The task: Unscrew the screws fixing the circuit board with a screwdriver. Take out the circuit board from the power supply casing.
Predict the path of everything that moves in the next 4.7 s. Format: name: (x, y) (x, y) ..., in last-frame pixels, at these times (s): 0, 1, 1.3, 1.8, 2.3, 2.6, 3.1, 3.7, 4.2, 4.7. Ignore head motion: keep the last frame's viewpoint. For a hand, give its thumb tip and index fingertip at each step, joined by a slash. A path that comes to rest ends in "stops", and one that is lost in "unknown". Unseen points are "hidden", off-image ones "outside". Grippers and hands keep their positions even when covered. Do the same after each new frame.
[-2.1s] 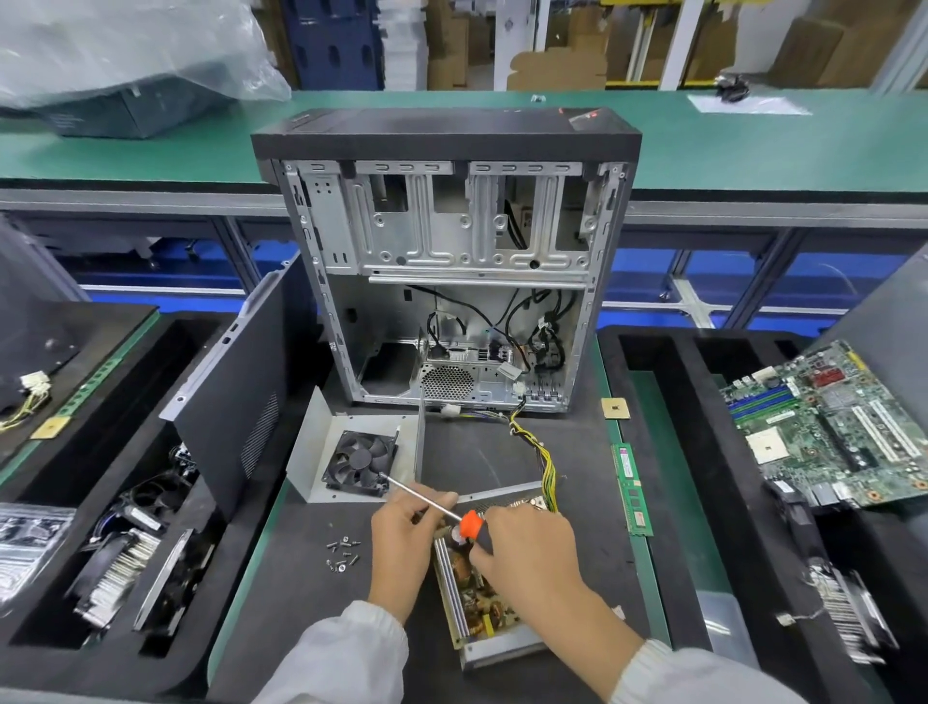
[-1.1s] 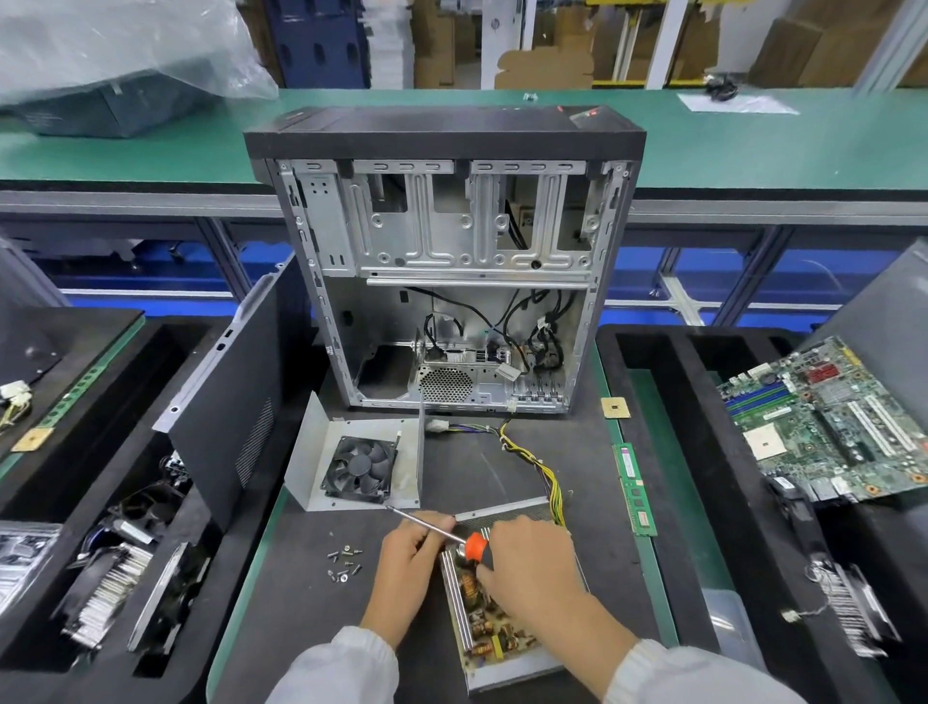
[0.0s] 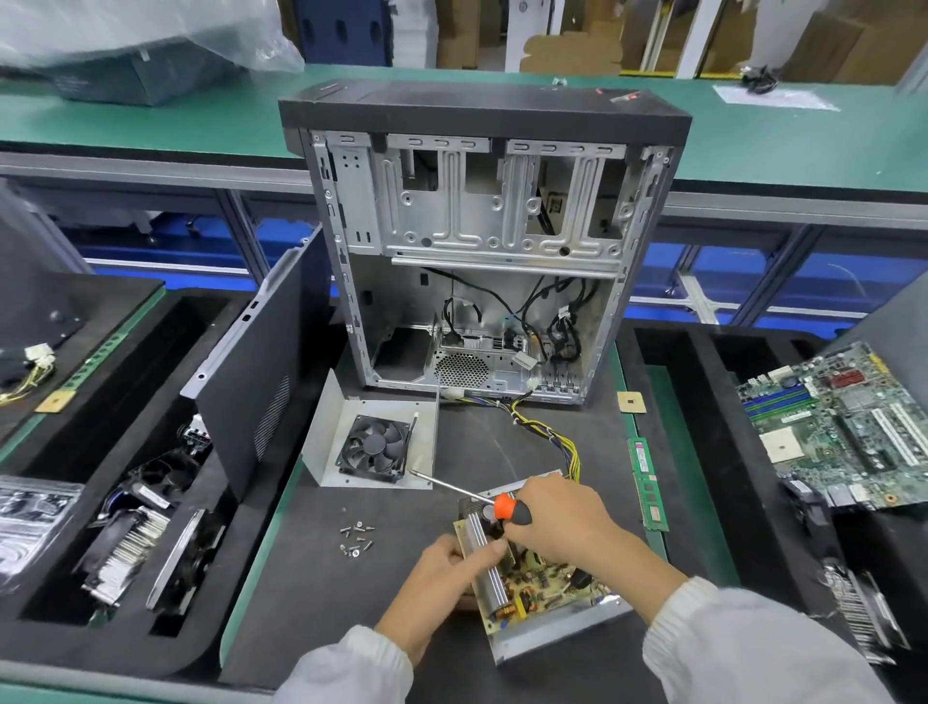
orange-handled screwdriver: (500, 505) (581, 477) (563, 456) (549, 479) (544, 482) (561, 468) (571, 459) (575, 436) (581, 430) (613, 454)
yellow power supply circuit board: (536, 576) (538, 557) (537, 561) (535, 565) (531, 561) (535, 540) (537, 533) (548, 522) (565, 506) (596, 529)
gray metal power supply casing base: (548, 592) (557, 576) (552, 583) (550, 602) (522, 595) (531, 577) (535, 573) (548, 555) stops
left hand: (509, 543)/(492, 547) (486, 515)/(423, 550) (489, 555)/(468, 578) (483, 539)/(467, 563) (494, 492)/(463, 511) (489, 486)/(460, 501) (485, 491)/(460, 509) (486, 482)/(458, 501) (492, 475)/(482, 491) (540, 478)/(522, 484)
right hand: (506, 519)/(530, 522) (559, 493)/(584, 511) (545, 470)/(549, 468) (538, 500)/(568, 492) (553, 497)/(571, 500) (559, 495)/(580, 495) (555, 483)/(581, 489) (556, 453)/(584, 466) (565, 451)/(593, 464) (596, 460)/(600, 464)

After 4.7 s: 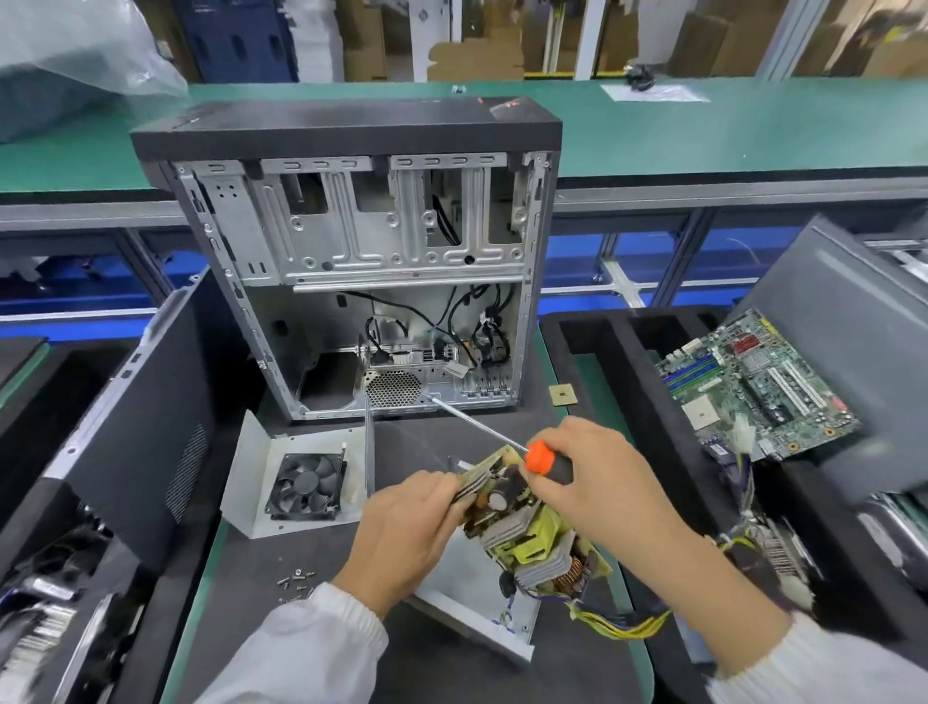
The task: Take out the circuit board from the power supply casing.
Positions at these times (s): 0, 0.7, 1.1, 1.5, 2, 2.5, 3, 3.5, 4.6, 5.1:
orange-handled screwdriver: (535, 456) (532, 536) (539, 523) (551, 526) (570, 503) (569, 465) (564, 467) (579, 467) (580, 477) (582, 477)
yellow power supply circuit board: (529, 533) (536, 545) (537, 537) (538, 528) (554, 489) (555, 487) (554, 492) (564, 490) stops
gray metal power supply casing base: (471, 581) (471, 581) (471, 581) (456, 557) (454, 508) (458, 511) (457, 496) (457, 496) (457, 496) (460, 524)
left hand: (469, 492)/(456, 500) (535, 472)/(503, 472) (534, 466)/(507, 462) (475, 460)/(488, 446) (405, 446)/(422, 443) (418, 445)/(429, 429) (516, 542)/(492, 527) (508, 527)/(510, 536) (502, 519)/(505, 536) (466, 455)/(464, 434)
right hand: (520, 465)/(524, 468) (546, 548)/(538, 526) (590, 571)/(570, 541) (609, 552)/(584, 533) (620, 511)/(593, 498) (568, 469)/(558, 453) (566, 468)/(558, 455) (586, 467)/(569, 454) (583, 478)/(567, 459) (587, 483)/(572, 466)

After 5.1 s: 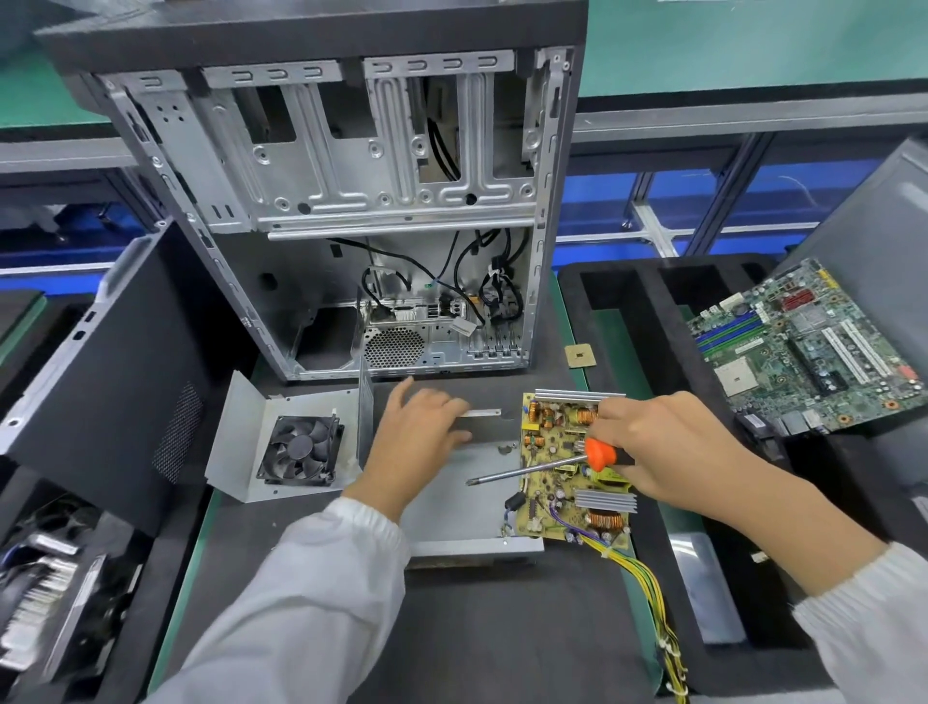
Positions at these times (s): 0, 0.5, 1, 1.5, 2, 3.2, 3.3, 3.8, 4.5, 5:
orange-handled screwdriver: (596, 454) (598, 434) (597, 435) (599, 442) (592, 461) (568, 541) (570, 545) (550, 573) (581, 527) (623, 555)
yellow power supply circuit board: (574, 472) (575, 458) (571, 468) (567, 478) (563, 490) (541, 574) (541, 577) (525, 595) (540, 600) (547, 602)
gray metal power supply casing base: (461, 496) (462, 475) (463, 454) (468, 447) (474, 437) (528, 452) (529, 451) (528, 459) stops
left hand: (468, 424)/(467, 400) (433, 392)/(458, 394) (456, 374)/(474, 356) (445, 460)/(400, 503) (428, 453)/(427, 475) (474, 404)/(456, 413) (479, 411)/(457, 407) (474, 408)/(458, 405) (425, 504)/(426, 546) (506, 593)/(481, 658)
right hand: (602, 462)/(585, 441) (597, 436)/(582, 419) (583, 442)/(594, 434) (585, 455)/(619, 460) (583, 461)/(604, 467) (570, 556)/(590, 569) (570, 557)/(590, 576) (556, 583)/(571, 592) (566, 550)/(606, 549) (597, 565)/(646, 590)

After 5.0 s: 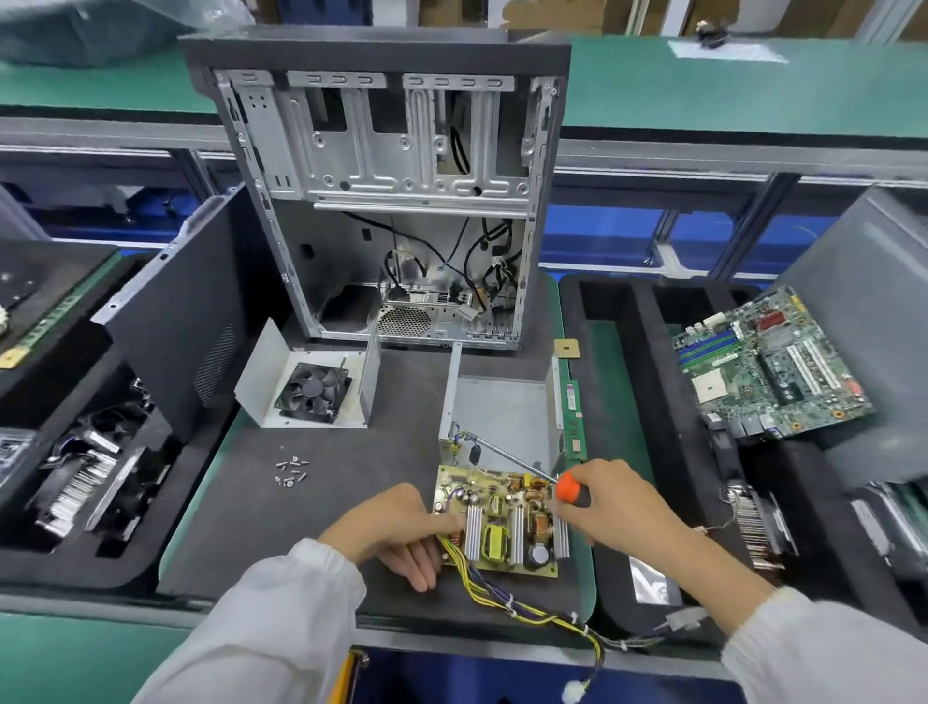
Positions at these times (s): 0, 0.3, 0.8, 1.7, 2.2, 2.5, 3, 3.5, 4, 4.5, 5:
orange-handled screwdriver: (564, 486) (562, 556) (547, 605) (447, 534) (466, 515) (464, 531) (464, 525) (463, 526) (456, 510) (449, 514) (516, 473)
yellow power supply circuit board: (497, 523) (497, 518) (499, 519) (478, 515) (477, 524) (476, 515) (470, 519) (469, 519) (468, 518) (467, 518) (499, 488)
left hand: (465, 516)/(436, 566) (465, 532)/(449, 566) (465, 535)/(463, 564) (401, 544)/(411, 563) (380, 524)/(392, 529) (367, 502)/(390, 498) (364, 514)/(371, 462) (360, 525)/(354, 460) (369, 530)/(345, 463) (373, 534)/(355, 465) (449, 440)/(462, 452)
right hand: (542, 494)/(578, 514) (540, 576)/(577, 581) (539, 622)/(557, 623) (435, 549)/(440, 530) (454, 535)/(436, 497) (453, 548)/(440, 509) (445, 542)/(432, 495) (449, 538)/(430, 497) (449, 517)/(449, 511) (449, 518)/(447, 511) (509, 484)/(534, 506)

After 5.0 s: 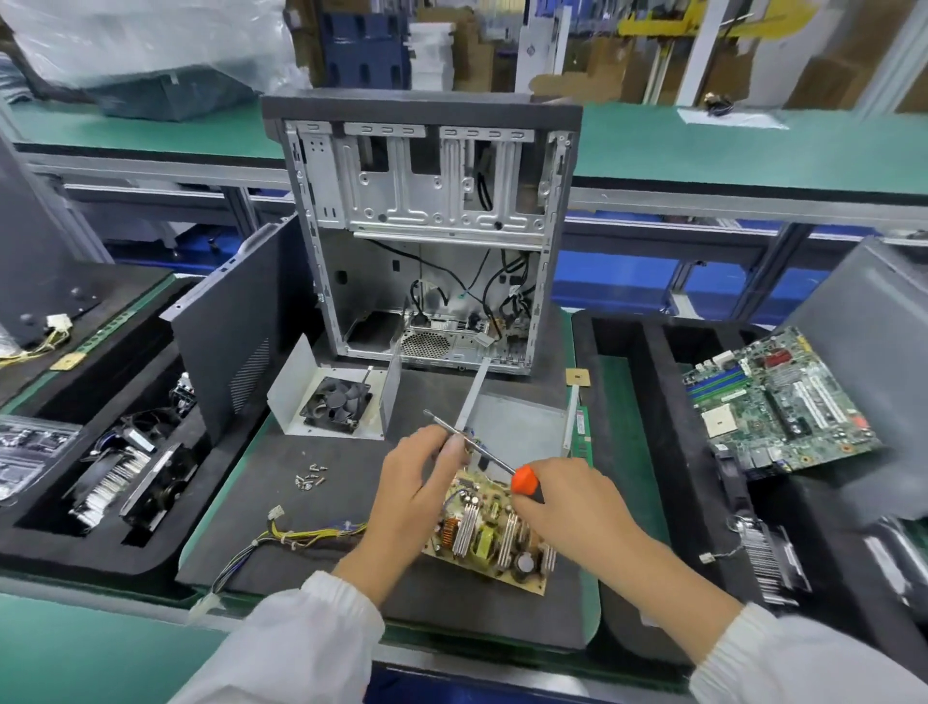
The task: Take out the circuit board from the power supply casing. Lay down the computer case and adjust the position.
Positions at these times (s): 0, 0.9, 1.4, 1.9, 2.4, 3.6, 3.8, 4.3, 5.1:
orange-handled screwdriver: (521, 478) (877, 472) outside outside outside outside outside outside outside
open computer case: hidden outside outside outside outside outside outside outside (793, 393)
left hand: (459, 436)/(470, 453) (873, 420)/(927, 473) outside outside outside outside outside outside (749, 345)/(809, 370)
right hand: (514, 489)/(536, 509) (874, 506)/(892, 513) outside outside outside outside outside outside outside

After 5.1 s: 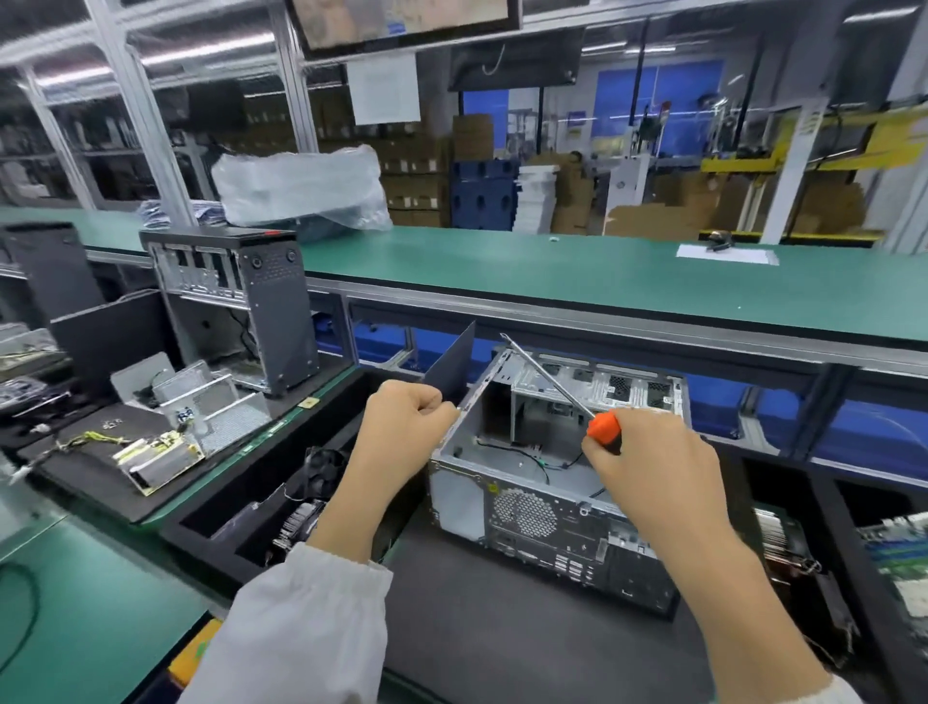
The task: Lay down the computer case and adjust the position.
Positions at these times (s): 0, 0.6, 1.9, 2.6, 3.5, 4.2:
orange-handled screwdriver: (600, 425) (471, 410) (417, 365) (564, 405) (570, 406) (578, 393)
open computer case: (558, 472) (424, 425) (391, 404) (461, 432) (465, 432) (476, 353)
left hand: (440, 411)/(410, 419) (354, 374)/(309, 379) (356, 362)/(326, 354) (411, 383)/(409, 366) (395, 388)/(397, 383) (395, 352)/(398, 333)
right hand: (584, 426)/(599, 447) (461, 413)/(462, 427) (408, 367)/(412, 378) (564, 405)/(572, 413) (560, 422)/(571, 420) (573, 396)/(575, 392)

